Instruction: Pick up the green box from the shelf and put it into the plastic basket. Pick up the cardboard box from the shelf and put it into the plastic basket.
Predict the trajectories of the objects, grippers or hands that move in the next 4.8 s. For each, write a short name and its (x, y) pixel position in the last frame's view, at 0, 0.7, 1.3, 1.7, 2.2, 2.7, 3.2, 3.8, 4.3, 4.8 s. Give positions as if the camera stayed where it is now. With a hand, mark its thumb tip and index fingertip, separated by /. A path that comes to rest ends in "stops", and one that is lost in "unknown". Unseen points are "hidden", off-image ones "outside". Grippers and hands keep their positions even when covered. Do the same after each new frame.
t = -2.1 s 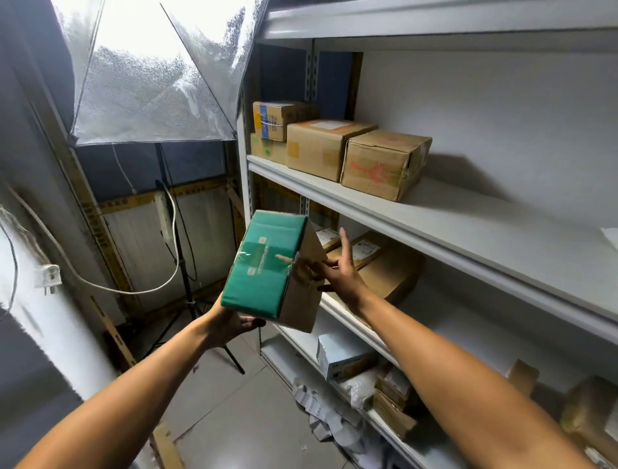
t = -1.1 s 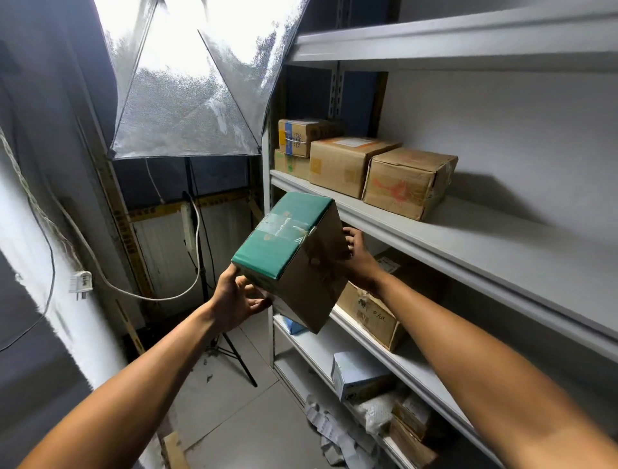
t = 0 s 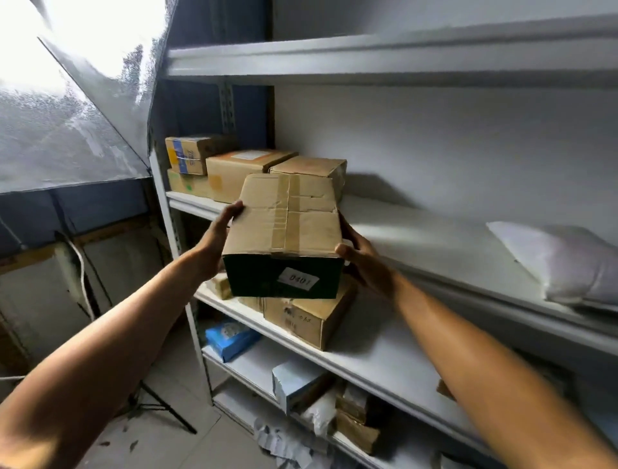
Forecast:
green and brown box labeled 0401: (286, 237) (423, 230) (441, 215) (451, 221) stops
brown cardboard box with red mark and handwritten label: (314, 171) (314, 171) (314, 171) (314, 171) (303, 180) (303, 187) (301, 195) (307, 173) stops
left hand: (242, 206)/(262, 221) (387, 213)/(394, 215) (401, 223)/(397, 205) (316, 204)/(299, 186) (299, 202)/(282, 186) (291, 203)/(278, 191) (283, 221)/(271, 187) (280, 170)/(278, 142) (290, 176)/(282, 149) (292, 180)/(290, 162)
right hand: (324, 246)/(329, 218) (454, 249)/(467, 220) (458, 235)/(499, 197) (352, 227)/(364, 191) (307, 207)/(339, 184) (317, 208)/(351, 188) (308, 231)/(348, 197) (321, 167)/(354, 146) (329, 183)/(353, 160) (324, 181)/(340, 170)

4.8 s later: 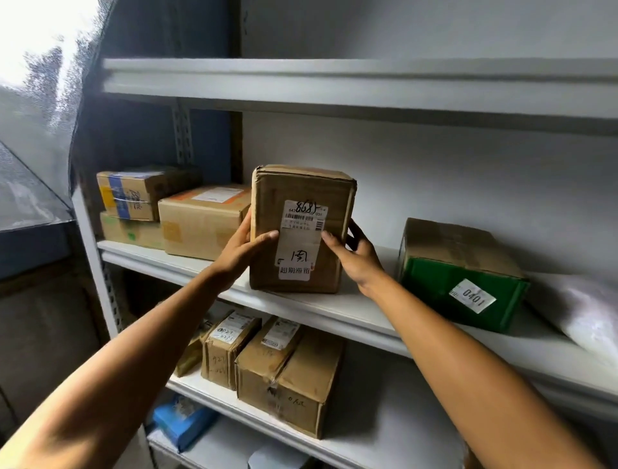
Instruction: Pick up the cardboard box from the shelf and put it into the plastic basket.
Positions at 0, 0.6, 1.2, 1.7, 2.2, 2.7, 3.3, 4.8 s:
brown cardboard box with red mark and handwritten label: (300, 229) (301, 233) (326, 236) (253, 376) hidden hidden hidden hidden
left hand: (279, 237)/(271, 210) (270, 222)/(278, 216) (279, 218)/(283, 226) (141, 418)/(193, 376) unknown
right hand: (319, 236)/(333, 219) (330, 228)/(339, 224) (380, 218)/(366, 248) (301, 306)/(268, 296) unknown

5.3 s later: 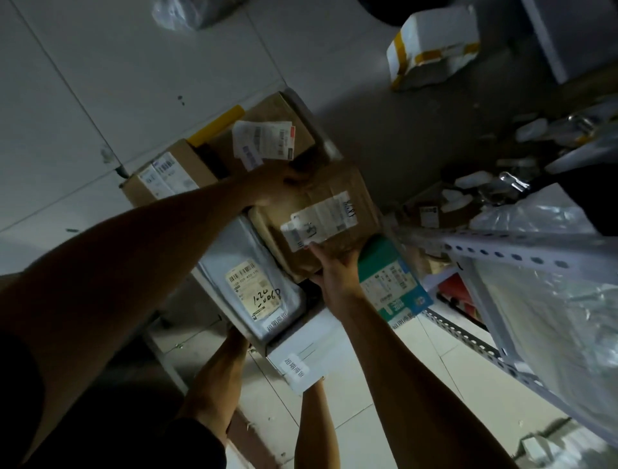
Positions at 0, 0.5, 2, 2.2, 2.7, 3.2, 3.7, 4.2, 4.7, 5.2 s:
right hand: (309, 245)/(329, 244) (311, 257)/(323, 233) unknown

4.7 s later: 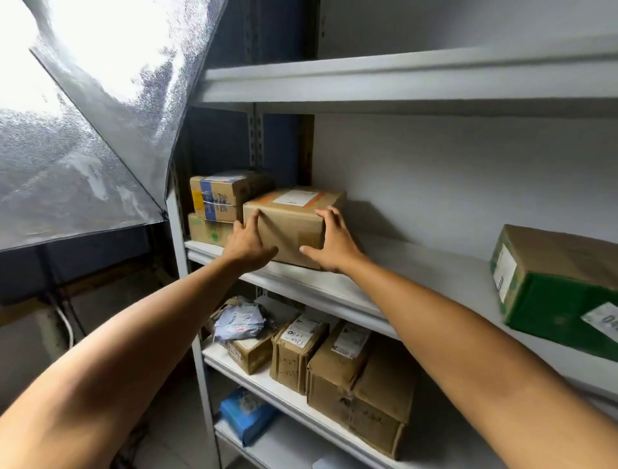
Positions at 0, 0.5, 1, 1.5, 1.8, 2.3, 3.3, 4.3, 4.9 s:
cardboard box with orange print: (294, 224) (293, 211) (286, 204) (302, 243) (316, 239) (313, 215) (252, 232) (354, 246) (424, 257)
left hand: (276, 251)/(257, 207) (254, 207)/(239, 216) (249, 221)/(240, 227) (254, 224)/(272, 236) (242, 182)/(274, 210) (248, 203)/(249, 206) (188, 248)/(202, 238) (318, 197)/(317, 207) (390, 257)/(385, 214)
right hand: (302, 248)/(318, 210) (295, 255)/(314, 231) (311, 243)/(346, 216) (367, 220)/(357, 232) (397, 209)/(369, 221) (390, 193)/(364, 194) (320, 243)/(299, 219) (371, 259)/(397, 190) (428, 255)/(450, 229)

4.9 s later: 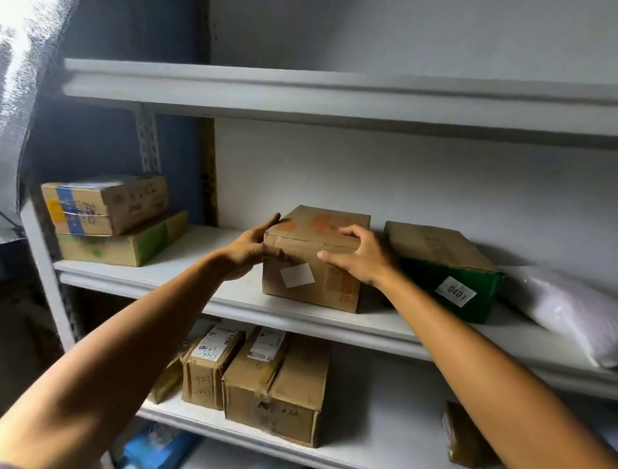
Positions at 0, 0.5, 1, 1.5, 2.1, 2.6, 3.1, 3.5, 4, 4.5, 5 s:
small blue-checkered cardboard box: (104, 204) (104, 204) (81, 191) (77, 204) (83, 241) (75, 361) outside hidden hidden hidden hidden
left hand: (286, 259)/(283, 219) (172, 230)/(163, 216) (80, 215)/(49, 201) (77, 212)/(66, 226) (69, 284)/(49, 278) (50, 433)/outside outside unknown
right hand: (319, 255)/(337, 229) (210, 239)/(214, 213) (93, 238)/(132, 193) (126, 199)/(141, 219) (127, 271)/(143, 262) (116, 370)/(124, 346) outside unknown

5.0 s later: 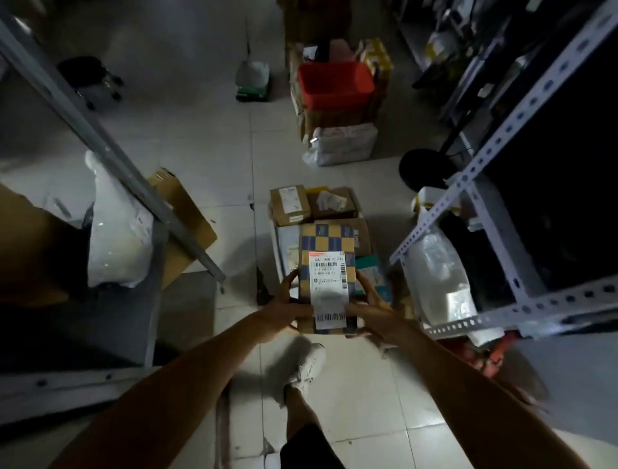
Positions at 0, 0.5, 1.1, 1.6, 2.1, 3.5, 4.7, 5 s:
small blue-checkered cardboard box: (327, 278) (293, 237) (291, 226) (291, 210) (291, 210) hidden hidden hidden
left hand: (317, 315)/(308, 271) (289, 268)/(279, 241) (287, 254)/(281, 241) (282, 237)/(289, 228) (360, 228)/(361, 231) unknown
right hand: (338, 311)/(348, 273) (304, 264)/(310, 245) (306, 251)/(306, 241) (306, 240)/(310, 238) (379, 250)/(389, 233) unknown

